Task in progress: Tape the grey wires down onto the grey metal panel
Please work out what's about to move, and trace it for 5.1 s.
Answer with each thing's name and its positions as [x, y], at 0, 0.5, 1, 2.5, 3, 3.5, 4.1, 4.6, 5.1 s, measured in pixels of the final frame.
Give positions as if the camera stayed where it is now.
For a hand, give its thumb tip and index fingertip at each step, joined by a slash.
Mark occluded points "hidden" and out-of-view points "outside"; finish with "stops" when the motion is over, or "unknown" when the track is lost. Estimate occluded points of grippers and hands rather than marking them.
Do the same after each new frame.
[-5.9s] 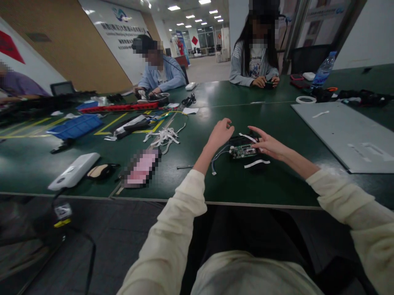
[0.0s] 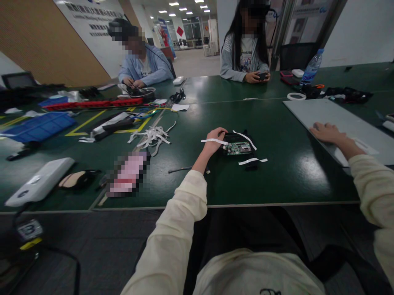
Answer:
green circuit board in black bracket: [239, 147] [233, 141] [234, 146] [234, 149] [235, 150] [235, 150] [231, 143] [235, 151] [236, 150]
grey metal panel: hidden [337, 129] [334, 129] [330, 131] [329, 131] [323, 133] [296, 157] [284, 160] [284, 158]
grey wires: [183, 169] [181, 171] [180, 172] [179, 170] [179, 170] [179, 170] [177, 169] [179, 164] [182, 158]
white tape strip: [214, 141] [209, 137] [210, 138] [211, 141] [211, 142] [212, 141] [205, 135] [215, 142] [213, 143]
white tape strip: [252, 161] [254, 156] [253, 160] hidden [331, 117] [312, 119] [271, 147] [330, 123] [368, 138]
left hand: [222, 133]/[227, 133] [215, 130]/[221, 129] [218, 131]/[223, 131] [218, 136]/[225, 134] [220, 137]/[225, 136] [221, 136]/[227, 136] [221, 125]/[226, 124] [226, 135]/[231, 135] [226, 133]/[224, 130]

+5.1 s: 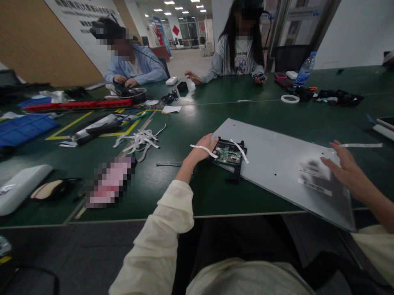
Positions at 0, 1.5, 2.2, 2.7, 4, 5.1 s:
green circuit board in black bracket: [228, 156] [219, 158] [241, 151] [241, 152] [246, 148] [248, 149]
grey metal panel: [277, 165] [253, 160] [249, 159] [242, 159] stops
grey wires: [171, 165] [180, 191] [207, 174] [210, 172] stops
white tape strip: [204, 149] [180, 170] [213, 159] [213, 160] [217, 157] [232, 149]
white tape strip: [361, 145] [301, 126] [305, 123] [329, 131] [270, 120] [270, 125]
left hand: [218, 138]/[216, 135] [213, 173]/[207, 137] [236, 165]/[233, 135] [237, 165]/[232, 135] [242, 160]/[236, 131] [241, 141]/[246, 139]
right hand: [323, 160]/[328, 144] [281, 142]/[284, 128] [284, 140]/[288, 125] [310, 141]/[311, 129] [260, 140]/[257, 127] [260, 149]/[257, 129]

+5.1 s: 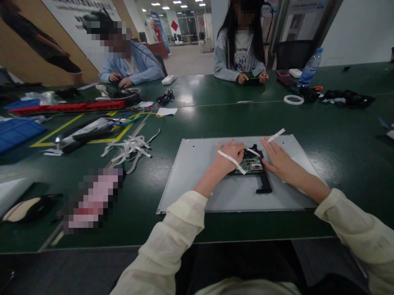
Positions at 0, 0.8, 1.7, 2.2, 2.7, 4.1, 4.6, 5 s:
green circuit board in black bracket: [251, 165] [257, 180] stops
white tape strip: [232, 161] [230, 159] [239, 179] [242, 197] [245, 195] [246, 191] [241, 192] [240, 196]
white tape strip: [276, 135] [282, 139] [272, 186] [277, 194] [274, 185] [269, 185] [263, 193] [263, 195]
left hand: [242, 152]/[248, 149] [242, 153]/[244, 148] [260, 166]/[261, 167] [270, 187]/[265, 197] [264, 183]/[261, 186] [259, 187]/[250, 184] [251, 186]/[248, 187] [251, 185]/[248, 187]
right hand: [264, 161]/[260, 139] [268, 165]/[267, 143] [282, 187]/[263, 161] [285, 196]/[264, 167] [280, 190]/[269, 164] [279, 181]/[277, 159] [275, 206]/[266, 186] [271, 217]/[261, 211]

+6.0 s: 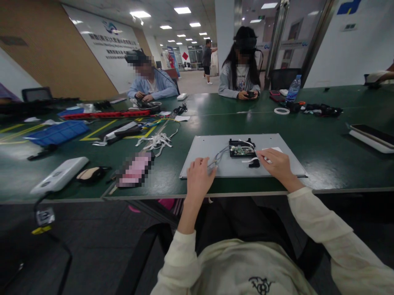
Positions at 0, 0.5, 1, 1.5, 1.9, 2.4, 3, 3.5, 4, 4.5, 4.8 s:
grey wires: [217, 158] [212, 161] [218, 155] [216, 154] [216, 154] [222, 150] [220, 152] [219, 154] [220, 154] [218, 154] [221, 152]
white tape strip: [261, 156] [258, 155] [256, 156] [250, 147] [229, 145] [226, 146] [220, 147] stops
left hand: [215, 168]/[211, 160] [192, 171]/[196, 168] [218, 166]/[216, 159] [209, 162]/[213, 159] [211, 163]/[214, 157] [218, 154]/[223, 146] [218, 153]/[219, 142] [218, 152]/[220, 150] [218, 153]/[221, 152] [217, 154]/[218, 152] [216, 153]/[216, 153]
right hand: [261, 156]/[258, 155] [259, 159]/[256, 158] [258, 159]/[255, 158] [252, 150]/[246, 144] [231, 150]/[225, 144] [233, 149]/[226, 139] [229, 154]/[221, 139] [226, 157]/[219, 148] [226, 158]/[217, 149] [225, 159]/[214, 149] [223, 159]/[213, 148]

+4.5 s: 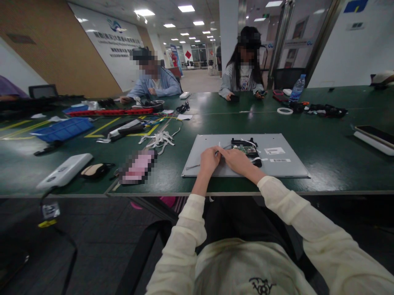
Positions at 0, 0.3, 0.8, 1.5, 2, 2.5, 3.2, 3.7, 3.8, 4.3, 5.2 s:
white tape strip: [219, 146] [220, 146] [218, 148] [219, 152] [217, 145] [213, 139] [220, 156] stops
left hand: [219, 152]/[220, 151] [218, 152]/[218, 152] [218, 153]/[220, 151] [223, 156]/[220, 147] [222, 154]/[220, 145] [219, 150]/[219, 144] [222, 159]/[224, 153] [222, 161]/[223, 152] [223, 162]/[225, 154] [224, 166]/[226, 158] [225, 171]/[228, 165]
right hand: [227, 158]/[216, 148] [225, 158]/[214, 146] [220, 171]/[215, 151] [235, 181]/[231, 161] [241, 176]/[237, 160] [240, 175]/[235, 167] unknown

